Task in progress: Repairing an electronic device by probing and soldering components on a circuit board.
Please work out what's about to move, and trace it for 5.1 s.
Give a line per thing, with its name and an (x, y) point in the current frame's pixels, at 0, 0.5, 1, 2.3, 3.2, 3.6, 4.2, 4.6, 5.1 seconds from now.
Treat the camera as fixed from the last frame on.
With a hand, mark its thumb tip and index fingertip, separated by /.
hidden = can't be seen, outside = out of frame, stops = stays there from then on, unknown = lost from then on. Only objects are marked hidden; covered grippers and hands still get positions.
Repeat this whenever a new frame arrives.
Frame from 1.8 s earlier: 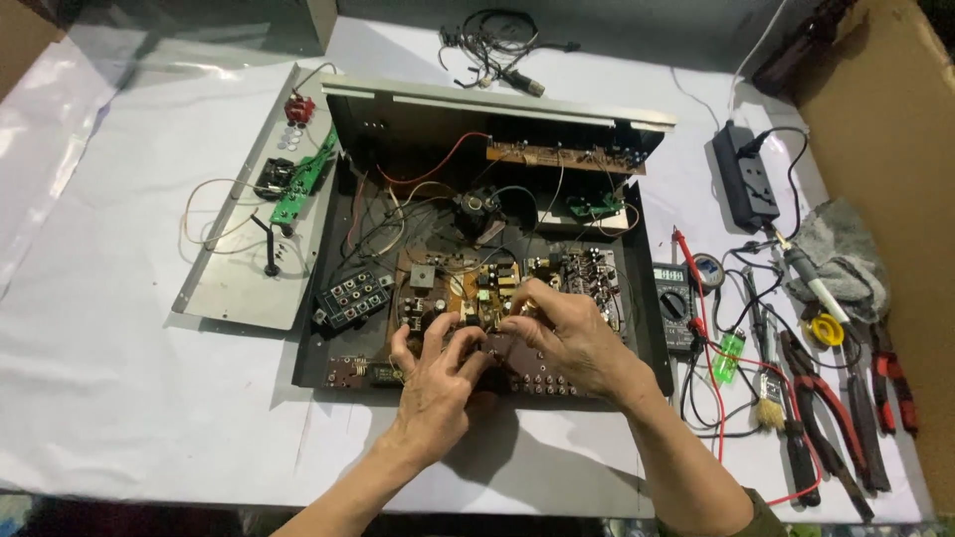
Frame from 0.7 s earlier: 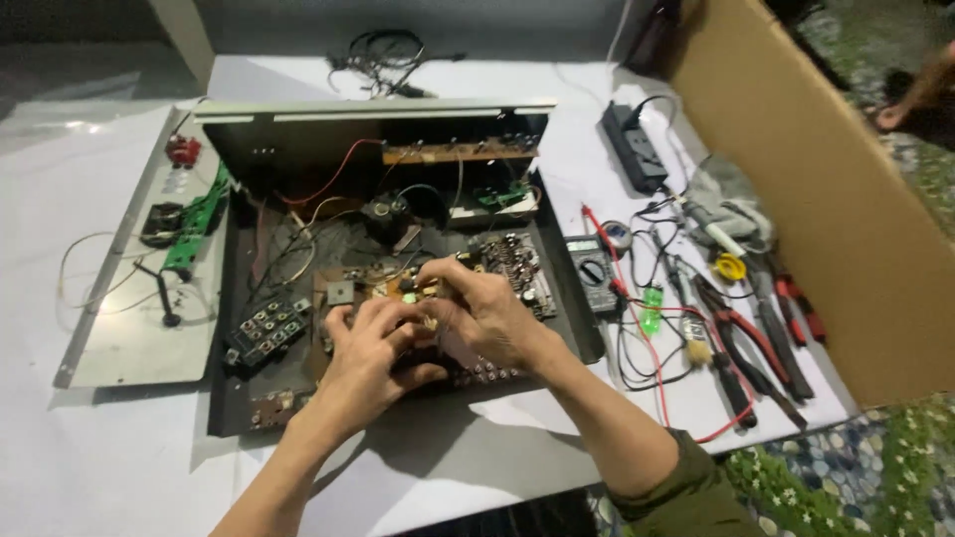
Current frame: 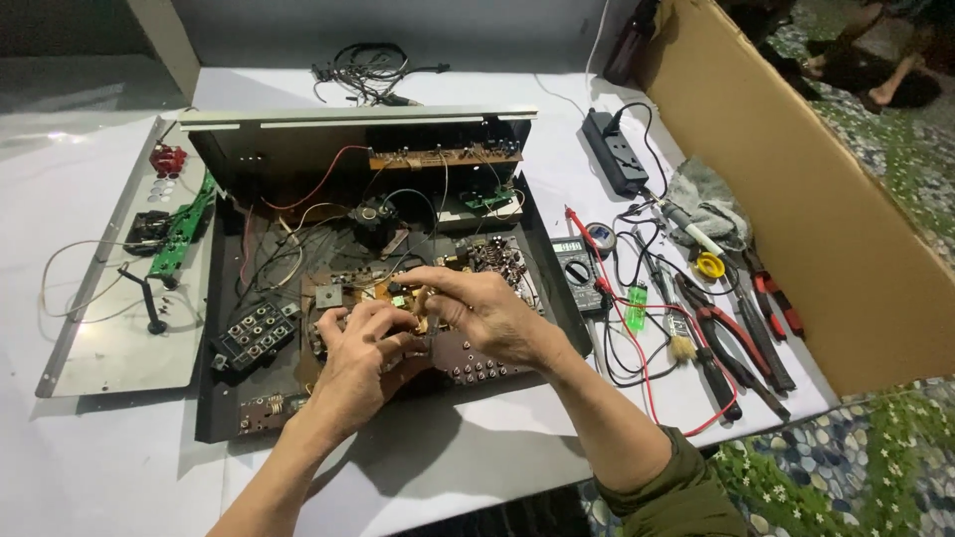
thin metal screwdriver: (422, 307) (424, 306) (423, 304) (427, 303) (425, 299) (419, 302) (418, 310) (399, 314) (401, 315)
left hand: (427, 364)/(419, 353) (434, 364)/(421, 351) (432, 365)/(422, 352) (433, 359)/(423, 351) (434, 363)/(422, 348) (431, 359)/(419, 344) (391, 332)/(387, 306) (386, 332)/(380, 302) (384, 330)/(378, 301)
right hand: (426, 294)/(398, 279) (408, 321)/(415, 316) (429, 303)/(415, 298) (418, 312)/(407, 298) (422, 309)/(420, 295) (426, 303)/(414, 291) (420, 272)/(414, 267) (405, 289)/(391, 294) (400, 293)/(388, 296)

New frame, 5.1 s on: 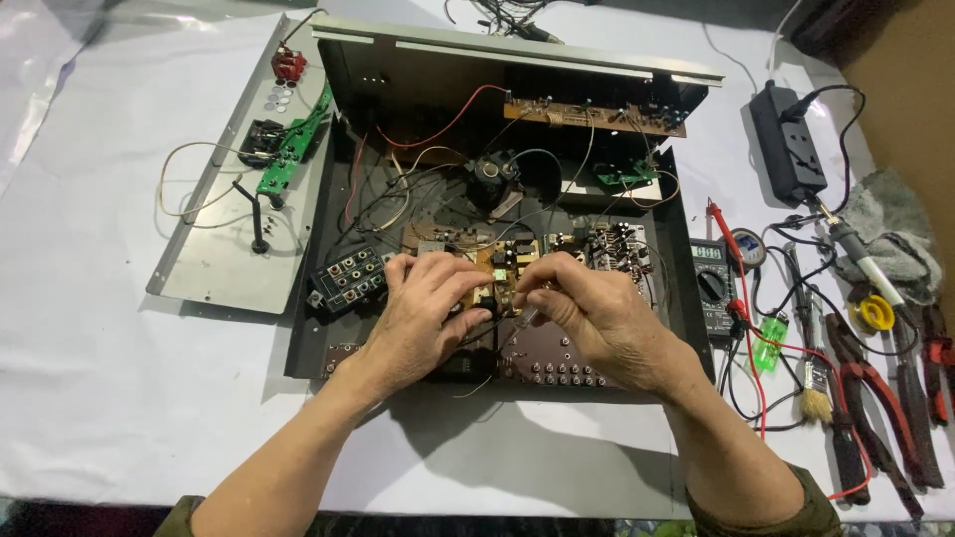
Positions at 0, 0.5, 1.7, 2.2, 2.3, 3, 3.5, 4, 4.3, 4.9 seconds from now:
thin metal screwdriver: (527, 316) (519, 325) (529, 308) hidden hidden hidden hidden (524, 302) (601, 293) (644, 274)
thin yellow wire: (477, 388) (476, 388) hidden hidden hidden hidden hidden (434, 386) (455, 399) (464, 399)
left hand: (489, 313)/(489, 279) (486, 312)/(488, 281) (518, 344)/(506, 338) (520, 348)/(504, 346) (524, 361)/(506, 338) (523, 353)/(508, 334) (513, 346)/(503, 335) (482, 297)/(477, 278) (472, 282)/(469, 267) (472, 277)/(471, 266)
right hand: (533, 291)/(515, 289) (526, 303)/(506, 301) (506, 320)/(519, 311) (524, 312)/(500, 309) (521, 314)/(504, 305) (526, 315)/(516, 303) (510, 322)/(491, 317) (535, 309)/(516, 291) (628, 263)/(615, 240) (703, 229)/(695, 220)

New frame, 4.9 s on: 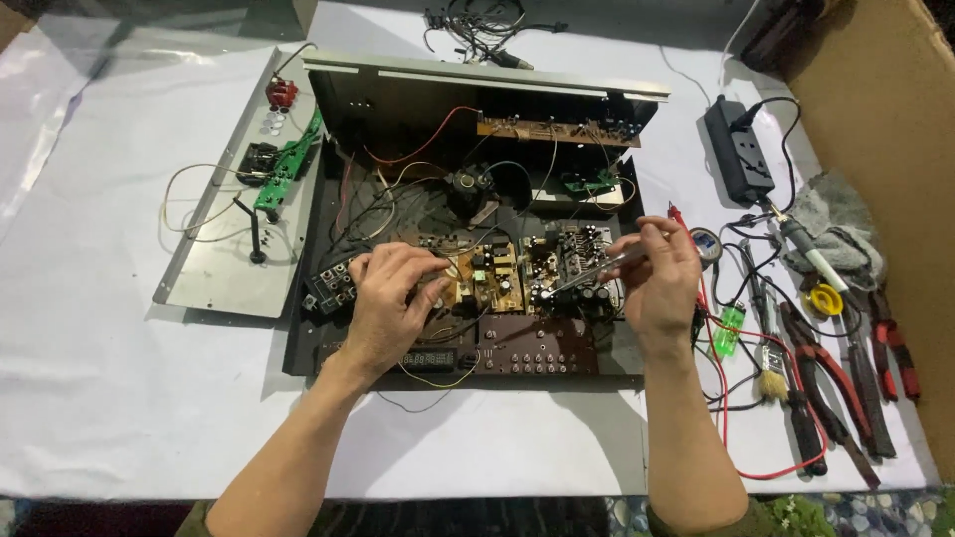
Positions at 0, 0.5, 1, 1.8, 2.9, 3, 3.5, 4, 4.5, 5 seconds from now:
thin metal screwdriver: (604, 268) (602, 270) (601, 270) (603, 272) (594, 258) (593, 258) (583, 236) (527, 221) (502, 214) (439, 226)
left hand: (449, 276)/(447, 265) (445, 275)/(446, 265) (445, 277)/(443, 266) (444, 277)/(445, 265) (448, 306)/(436, 264) (446, 316)/(435, 267) (440, 315)/(436, 280) (437, 312)/(435, 276) (393, 245)/(385, 229) (401, 262)/(394, 251)
right hand: (651, 226)/(645, 219) (644, 228)/(638, 222) (646, 229)/(639, 223) (645, 230)/(640, 223) (634, 240)/(644, 213) (634, 238)/(643, 212) (610, 214)/(614, 190) (537, 196)/(536, 168) (517, 205)/(511, 173) (456, 215)/(444, 185)

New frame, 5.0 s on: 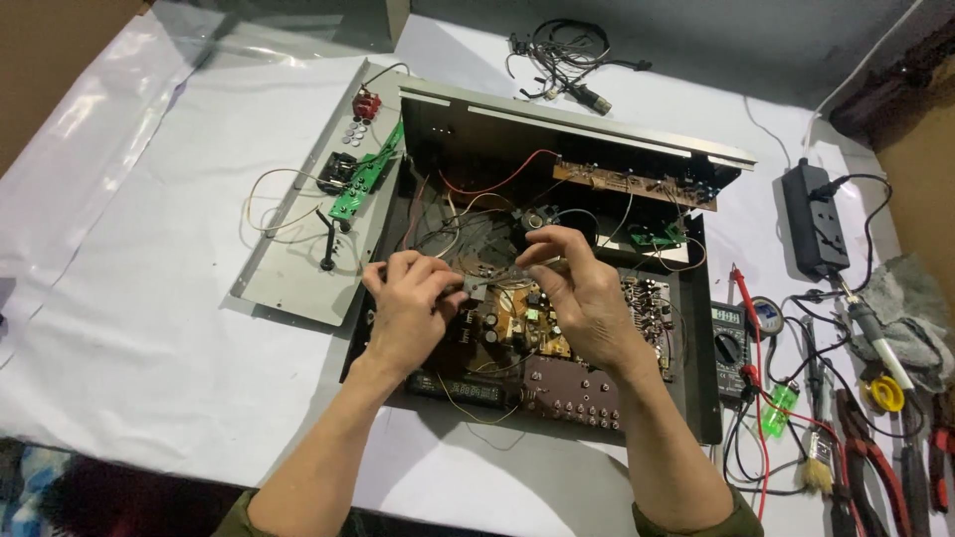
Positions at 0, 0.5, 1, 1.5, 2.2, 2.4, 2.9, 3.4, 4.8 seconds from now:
thin metal screwdriver: (515, 276) (496, 277) (481, 274) (495, 266) (491, 273) (478, 273) (497, 255) (490, 261) (487, 260)
left hand: (463, 293)/(458, 282) (462, 294)/(457, 283) (466, 297)/(458, 285) (466, 301)/(467, 283) (461, 296)/(466, 292) (458, 299)/(464, 292) (483, 301)/(494, 293) (468, 285)/(470, 279) (462, 290)/(462, 288)
right hand: (532, 268)/(526, 238) (508, 269)/(500, 238) (494, 258)/(474, 234) (498, 246)/(478, 197) (498, 269)/(470, 253) (466, 277)/(458, 264) (476, 237)/(501, 244) (494, 241)/(492, 229) (506, 246)/(484, 227)

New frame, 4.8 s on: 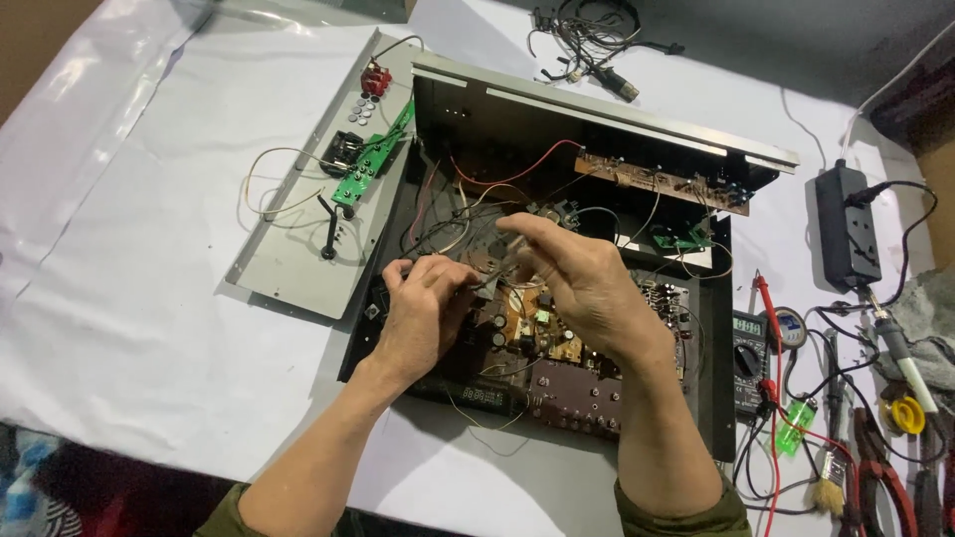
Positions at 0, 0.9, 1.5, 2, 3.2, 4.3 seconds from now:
right hand: (524, 250)/(500, 227) (492, 248)/(490, 247) (505, 270)/(488, 254) (496, 246)/(497, 233) (496, 246)/(496, 228) (502, 244)/(511, 247)

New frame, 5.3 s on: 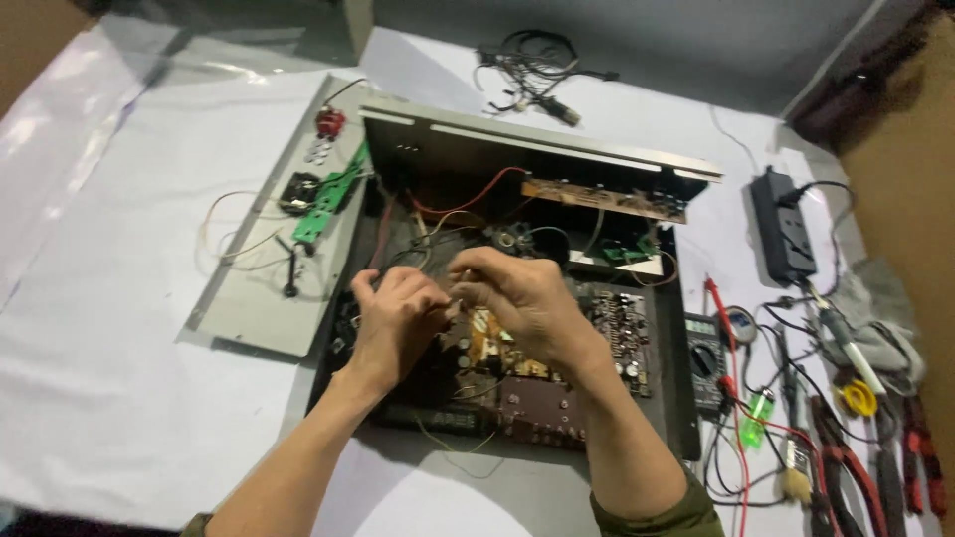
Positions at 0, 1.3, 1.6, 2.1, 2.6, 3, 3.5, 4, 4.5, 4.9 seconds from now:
left hand: (448, 316)/(443, 310) (460, 305)/(452, 301) (459, 299)/(446, 301) (457, 306)/(442, 301) (457, 304)/(443, 303) (456, 306)/(449, 309) (459, 309)/(447, 303) (456, 303)/(444, 294) (456, 312)/(444, 305) (462, 306)/(449, 299)
right hand: (458, 284)/(445, 271) (441, 282)/(436, 261) (449, 278)/(451, 268) (446, 284)/(430, 264) (438, 279)/(462, 273) (461, 281)/(453, 272) (449, 275)/(455, 273) (464, 275)/(474, 272) (452, 291)/(435, 280) (453, 276)/(463, 277)

